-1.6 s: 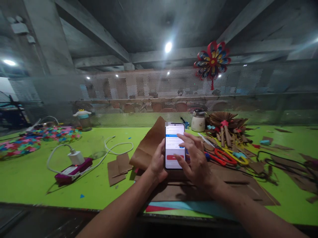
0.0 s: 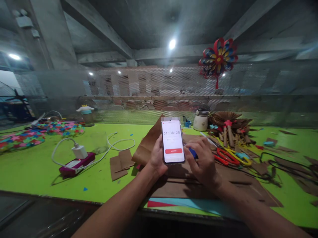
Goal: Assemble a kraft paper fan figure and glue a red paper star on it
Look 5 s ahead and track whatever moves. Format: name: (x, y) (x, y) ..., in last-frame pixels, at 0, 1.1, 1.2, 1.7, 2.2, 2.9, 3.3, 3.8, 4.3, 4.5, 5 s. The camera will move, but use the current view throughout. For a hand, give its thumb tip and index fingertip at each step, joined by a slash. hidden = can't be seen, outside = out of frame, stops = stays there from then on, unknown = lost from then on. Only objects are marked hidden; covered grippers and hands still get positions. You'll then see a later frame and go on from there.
right hand: (187, 151)/(186, 151) (187, 145)/(184, 152) (187, 145)/(184, 153) (186, 146)/(182, 150) (188, 145)/(183, 151) (188, 145)/(185, 152) (188, 145)/(185, 152) (188, 145)/(184, 151) (187, 145)/(184, 152) (187, 145)/(184, 152) (184, 144)/(180, 143)

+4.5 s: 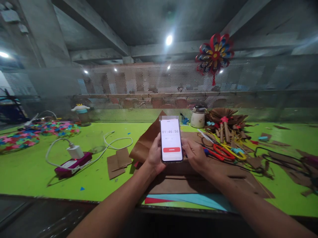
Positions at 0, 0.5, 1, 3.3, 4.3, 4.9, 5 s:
smartphone: (171, 140) (171, 141) (173, 143) (156, 115) stops
left hand: (164, 135)/(175, 133) (164, 135)/(175, 134) (162, 137)/(172, 140) (167, 165)/(170, 161) (171, 165)/(167, 155) (176, 160)/(174, 156) (176, 160)/(175, 156)
right hand: (183, 142)/(181, 149) (180, 142)/(176, 140) (181, 144)/(179, 143) (158, 112)/(158, 112) (182, 168)/(178, 167) (181, 171)/(180, 168) (186, 163)/(186, 165)

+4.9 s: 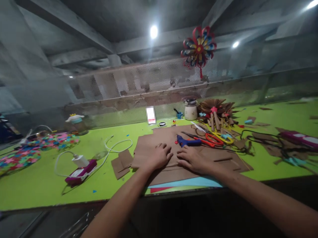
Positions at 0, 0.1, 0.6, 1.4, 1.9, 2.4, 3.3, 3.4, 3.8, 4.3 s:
stack of kraft paper sheets: (174, 152) (174, 152) (174, 152) (174, 152) (175, 150) (179, 148) (177, 143) (177, 147) (177, 150) (173, 150)
left hand: (174, 154)/(172, 150) (173, 154)/(172, 151) (167, 146)/(167, 148) (169, 164)/(170, 149) unknown
right hand: (179, 163)/(178, 160) (182, 156)/(183, 157) (179, 167)/(176, 163) (183, 159)/(182, 155) (226, 148)/(224, 149) (235, 164)/(228, 159) (250, 162)/(247, 158) (253, 158)/(252, 156) (247, 154)/(240, 151) (205, 157)/(203, 157)

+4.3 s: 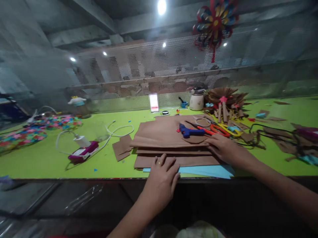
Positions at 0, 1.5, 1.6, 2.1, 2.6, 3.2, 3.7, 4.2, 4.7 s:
stack of kraft paper sheets: (174, 138) (176, 124) (175, 121) (177, 120) (175, 126) (174, 125) (177, 118) (177, 115) (174, 125)
left hand: (177, 175)/(182, 167) (155, 162)/(160, 161) (153, 163)/(159, 161) (141, 157)/(142, 155) (145, 127)/(145, 130) (138, 162)/(135, 149) (145, 156)/(147, 145) (150, 116)/(151, 116) unknown
right hand: (208, 147)/(205, 146) (215, 130)/(212, 132) (216, 129)/(213, 131) (217, 128)/(216, 129) (214, 131)/(213, 130) (205, 138)/(206, 138) (209, 131)/(211, 129) (209, 130)/(210, 129) (205, 145)/(202, 128)

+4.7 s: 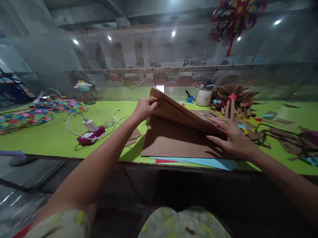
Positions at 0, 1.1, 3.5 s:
stack of kraft paper sheets: (184, 115) (188, 117) (181, 121)
light blue paper sheets: (204, 162) (204, 162) (176, 141)
right hand: (213, 137)/(211, 121) (219, 123)/(216, 123) (190, 147)/(193, 154)

